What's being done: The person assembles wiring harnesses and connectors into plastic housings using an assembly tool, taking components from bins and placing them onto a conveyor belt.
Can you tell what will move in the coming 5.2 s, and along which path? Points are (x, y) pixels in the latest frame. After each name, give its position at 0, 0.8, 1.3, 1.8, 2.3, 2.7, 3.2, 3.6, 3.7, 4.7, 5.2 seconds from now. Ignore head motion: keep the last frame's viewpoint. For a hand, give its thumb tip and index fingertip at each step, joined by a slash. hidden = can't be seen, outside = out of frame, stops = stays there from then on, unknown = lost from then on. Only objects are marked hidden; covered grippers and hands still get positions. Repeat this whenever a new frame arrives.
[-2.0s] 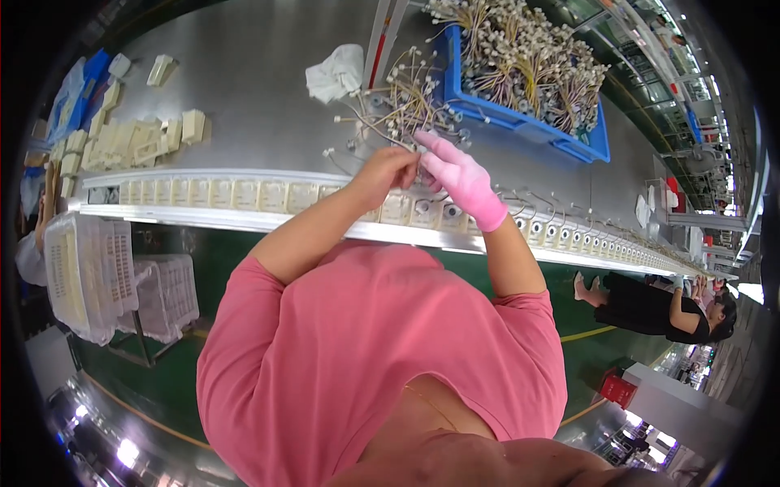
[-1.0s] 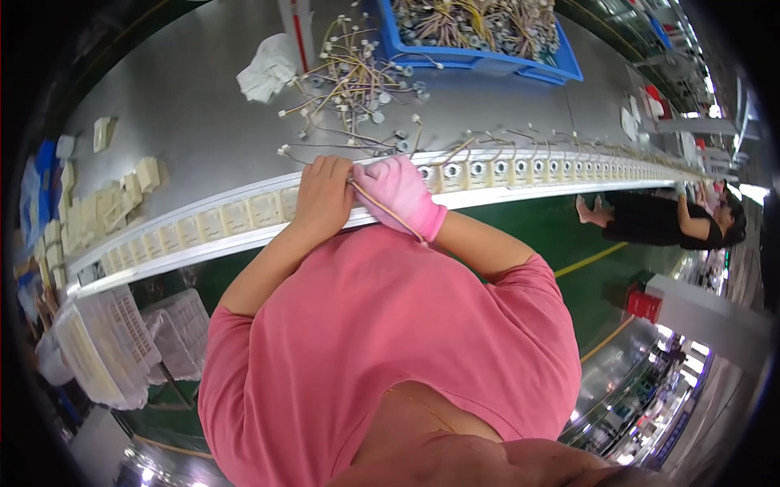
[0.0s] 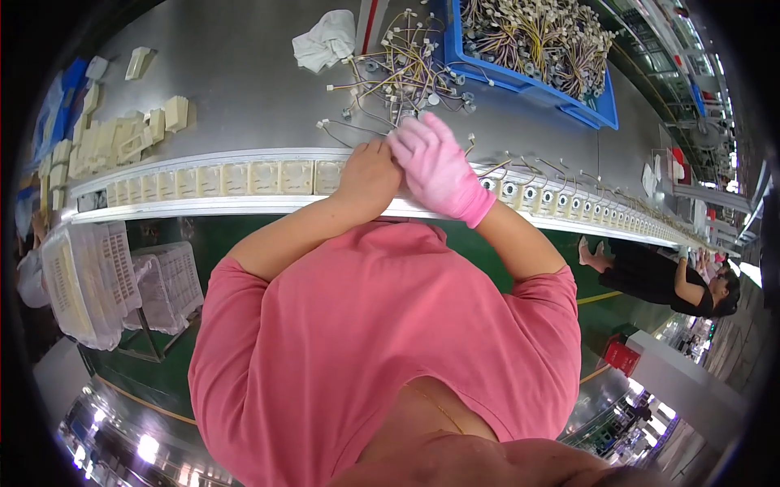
wire harness with round metal motor: hidden hidden (465, 122) (477, 152) (466, 158) (456, 155) (444, 151) (434, 148) stops
wire harness with round metal motor: hidden hidden hidden hidden hidden hidden hidden (406, 126) (405, 125) (336, 103) (339, 145)
left hand: (390, 174)/(390, 168) (392, 176)/(392, 170) (392, 176)/(389, 170) (396, 170)/(393, 161) (396, 171)/(397, 159) (401, 167)/(402, 157) (401, 173)/(403, 162) (396, 166)/(396, 161) (394, 165)/(396, 159) (371, 109)/(382, 132) (361, 166)/(353, 165)
right hand: (408, 166)/(396, 140) (406, 169)/(409, 154) (410, 170)/(412, 160) (418, 175)/(410, 152) (410, 168)/(411, 160) (417, 167)/(420, 164) (420, 168)/(428, 167) (411, 133)/(418, 128) (410, 135)/(415, 130) (379, 138)/(377, 111) (372, 176)/(376, 161)

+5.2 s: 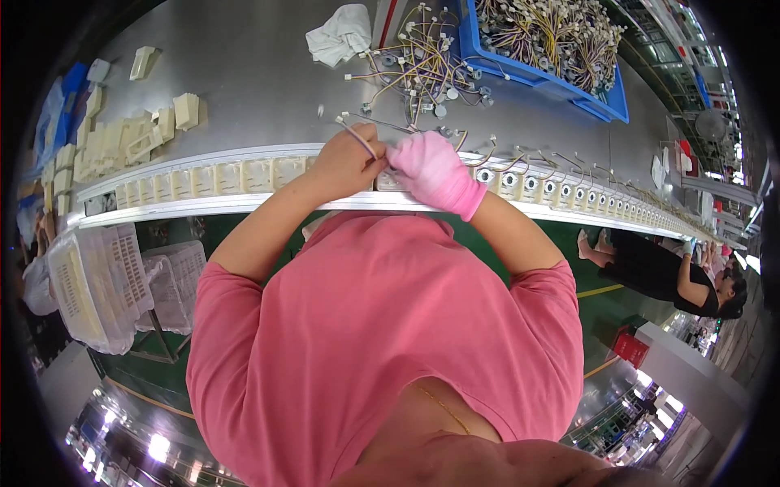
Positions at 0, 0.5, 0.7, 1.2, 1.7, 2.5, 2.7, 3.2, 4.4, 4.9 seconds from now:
wire harness with round metal motor: (361, 139) (352, 146) (356, 138) (475, 162) (394, 154) (451, 145) hidden hidden (417, 143) (417, 143)
wire harness with round metal motor: hidden hidden hidden hidden hidden hidden hidden hidden (416, 81) (378, 93)
left hand: (384, 160)/(375, 159) (379, 161)/(377, 152) (382, 166)/(382, 152) (384, 163)/(383, 155) (390, 160)/(386, 152) (389, 159)/(386, 151) (391, 158)/(389, 153) (393, 160)/(395, 151) (393, 152)/(387, 140) (373, 85)/(397, 91)
right hand: (394, 170)/(398, 154) (390, 174)/(389, 158) (388, 183)/(376, 155) (407, 173)/(393, 140) (410, 158)/(414, 150) (401, 162)/(408, 158) (406, 158)/(409, 154) (413, 161)/(421, 158) (420, 74)/(422, 74) (413, 70)/(409, 43)

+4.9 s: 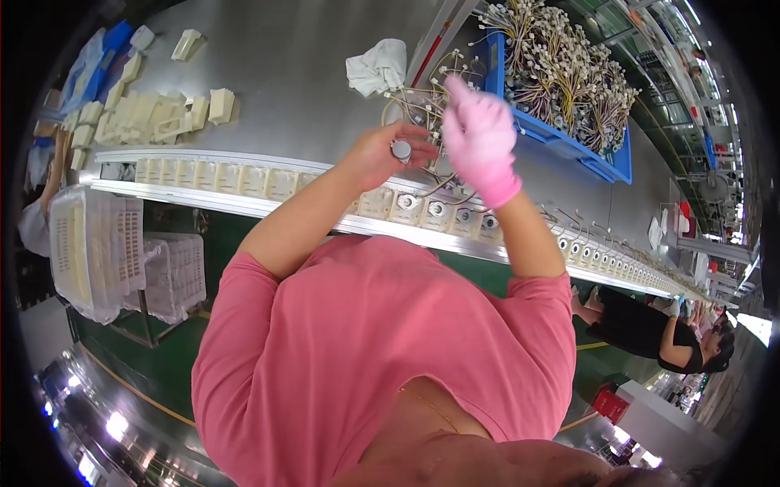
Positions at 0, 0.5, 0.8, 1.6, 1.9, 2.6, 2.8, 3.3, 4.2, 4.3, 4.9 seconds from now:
wire harness with round metal motor: (408, 131) (352, 116) (383, 157) (359, 166) (357, 165) (431, 175) (452, 179) (380, 183) hidden hidden (399, 178)
left hand: (405, 123)/(424, 132) (392, 117)/(418, 131) (397, 142)/(401, 164) (373, 195)/(372, 188) (372, 192)/(375, 183) (372, 192)/(375, 186) (379, 191)/(379, 184) (383, 191)/(381, 183) (383, 193)/(387, 185) (384, 194)/(388, 185) (374, 188)/(378, 179)
right hand: (444, 117)/(445, 91) (393, 154)/(397, 122) (401, 146)/(401, 129) (379, 208)/(393, 198) (379, 206)/(384, 187) (390, 196)/(379, 163) (400, 200)/(396, 177) (396, 187)/(401, 182) (405, 195)/(412, 195) (402, 191)/(408, 191) (427, 155)/(430, 154)

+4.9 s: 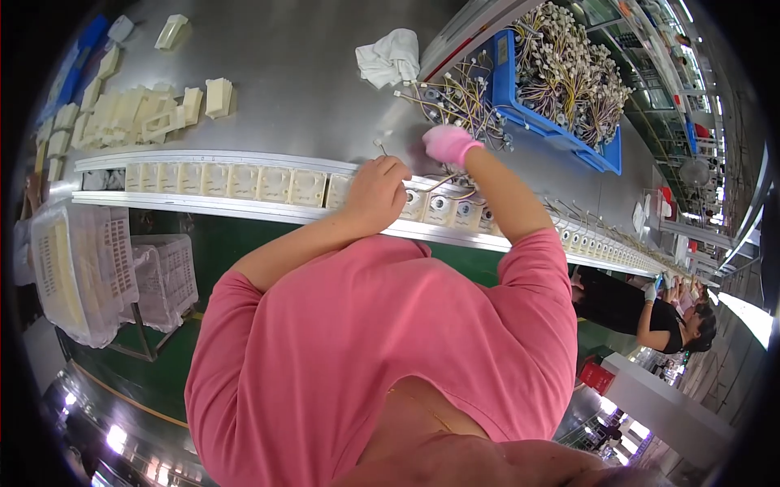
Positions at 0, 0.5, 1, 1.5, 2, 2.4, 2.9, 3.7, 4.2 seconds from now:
wire harness with round metal motor: (436, 124) (491, 74) (398, 125) (375, 129) (352, 133) (341, 146) (363, 141) (390, 178) hidden
left hand: (399, 186)/(403, 178) (464, 101)/(466, 75) (406, 106)/(426, 121) (390, 131)/(387, 145) (371, 183)/(369, 179) (371, 184)/(372, 170) (370, 187)/(374, 173) (376, 184)/(375, 175) (376, 182)/(377, 174)
right hand: (436, 147)/(437, 145) (504, 62)/(485, 60) (405, 144)/(417, 108) (388, 164)/(393, 141) (377, 195)/(393, 192) (379, 196)/(378, 176) (391, 199)/(384, 175) (400, 180)/(402, 172) (390, 186)/(393, 181)

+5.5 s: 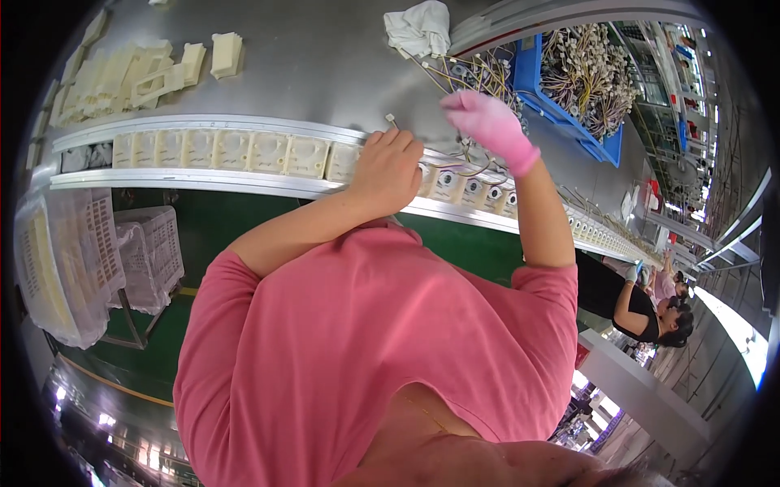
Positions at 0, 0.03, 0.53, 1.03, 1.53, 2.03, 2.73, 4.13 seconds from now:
wire harness with round metal motor: (439, 83) (439, 83) (422, 88) (506, 75) (414, 132) (378, 83) (423, 158) (389, 151)
left hand: (412, 170)/(415, 157) (410, 171)/(414, 158) (392, 162)/(404, 152) (485, 92)/(502, 56) (437, 119)/(438, 148) (402, 90)/(383, 117) (374, 157)/(376, 148) (379, 156)/(379, 147)
right hand: (445, 124)/(443, 116) (447, 113)/(446, 107) (418, 110)/(423, 110) (512, 76)/(508, 78) (499, 71)/(497, 58) (400, 120)/(410, 96) (386, 174)/(388, 152) (407, 145)/(406, 129)

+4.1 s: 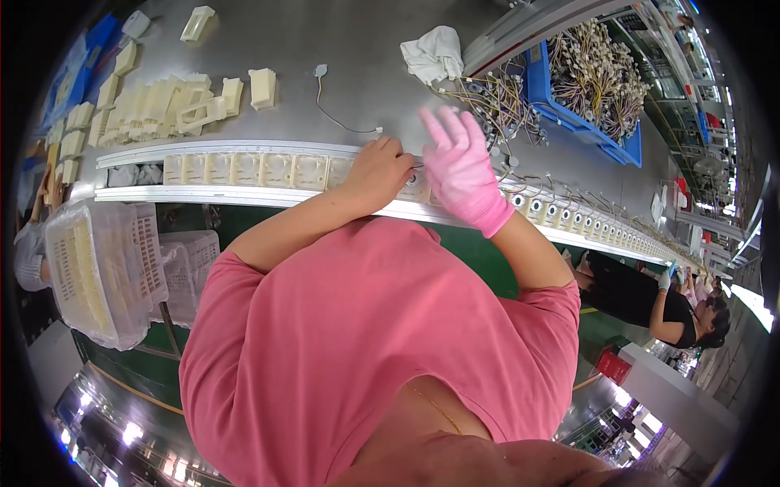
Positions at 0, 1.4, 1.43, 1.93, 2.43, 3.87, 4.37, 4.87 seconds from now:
wire harness with round metal motor: (417, 168) hidden hidden hidden (438, 169) hidden hidden hidden
wire harness with round metal motor: (333, 119) (333, 119) (333, 119) (333, 119) (335, 117) (391, 112) (386, 130) (361, 130)
left hand: (409, 173)/(408, 165) (412, 168)/(411, 162) (413, 168)/(412, 163) (411, 175)/(414, 166) (414, 176)/(418, 167) (388, 139)/(382, 140) (380, 171)/(382, 164) (380, 166)/(380, 157)
right hand: (431, 161)/(429, 145) (425, 169)/(430, 165) (427, 170)/(431, 166) (432, 172)/(437, 172) (383, 137)/(390, 130) (390, 163)/(399, 148) (384, 182)/(395, 165) (388, 175)/(390, 167)

